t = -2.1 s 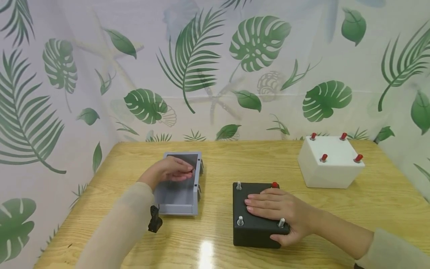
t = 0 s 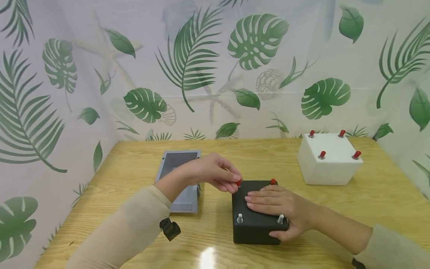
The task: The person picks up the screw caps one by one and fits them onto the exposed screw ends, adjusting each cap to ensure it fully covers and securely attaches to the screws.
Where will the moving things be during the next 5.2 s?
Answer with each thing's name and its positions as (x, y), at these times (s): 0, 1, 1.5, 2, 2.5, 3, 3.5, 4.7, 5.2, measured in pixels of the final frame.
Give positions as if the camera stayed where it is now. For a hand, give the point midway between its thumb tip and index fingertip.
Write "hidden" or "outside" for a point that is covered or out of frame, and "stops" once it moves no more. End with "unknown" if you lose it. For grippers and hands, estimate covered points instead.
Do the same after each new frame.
red screw cap: (239, 182) (278, 213) (279, 215) stops
left hand: (244, 177) (279, 204) (286, 209) (283, 205) (275, 193) (260, 178) (235, 171) (198, 156) (200, 163)
right hand: (262, 212) (267, 212) (271, 214) (269, 214) (265, 214) (262, 213) (262, 212) unknown

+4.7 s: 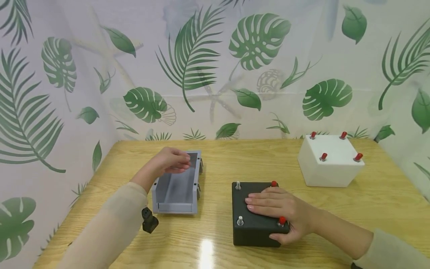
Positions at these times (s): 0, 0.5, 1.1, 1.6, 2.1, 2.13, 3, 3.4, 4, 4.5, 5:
red screw cap: hidden hidden hidden hidden hidden hidden hidden hidden (191, 184) (188, 182) (191, 175)
left hand: (199, 157) (200, 164) (203, 168) (203, 177) (202, 178) (201, 179) (200, 177) (201, 177) (200, 178) (198, 177) (201, 170)

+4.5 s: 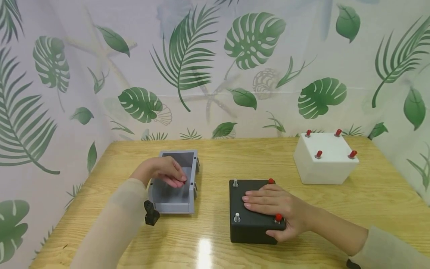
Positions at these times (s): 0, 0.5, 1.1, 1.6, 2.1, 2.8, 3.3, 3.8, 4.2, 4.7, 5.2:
red screw cap: (185, 182) (188, 175) (202, 173) (219, 174) (231, 176) (237, 179) stops
left hand: (194, 176) (197, 170) (209, 168) (225, 169) (235, 171) (242, 173) (241, 175) (241, 177) (239, 175) (229, 169) (218, 164)

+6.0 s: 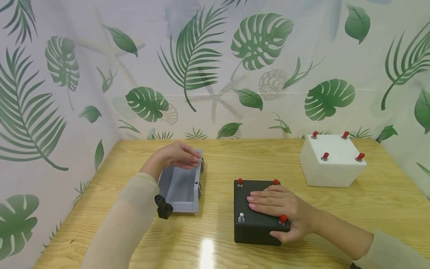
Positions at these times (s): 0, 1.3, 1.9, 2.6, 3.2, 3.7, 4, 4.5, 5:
left hand: (206, 157) (206, 167) (205, 164) (203, 172) (200, 174) (201, 179) (202, 180) (202, 182) (197, 185)

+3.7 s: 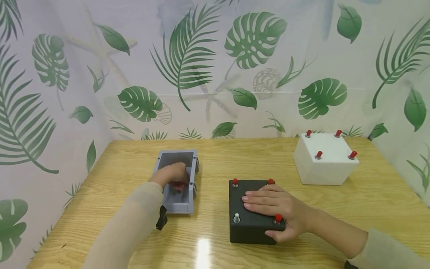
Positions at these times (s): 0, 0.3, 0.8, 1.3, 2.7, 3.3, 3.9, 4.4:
red screw cap: (178, 188) (185, 189) (185, 190) (181, 193) (199, 208) (225, 212) (237, 215) hidden
left hand: (196, 179) (197, 180) (197, 182) (192, 185) (210, 201) (233, 204) (243, 206) unknown

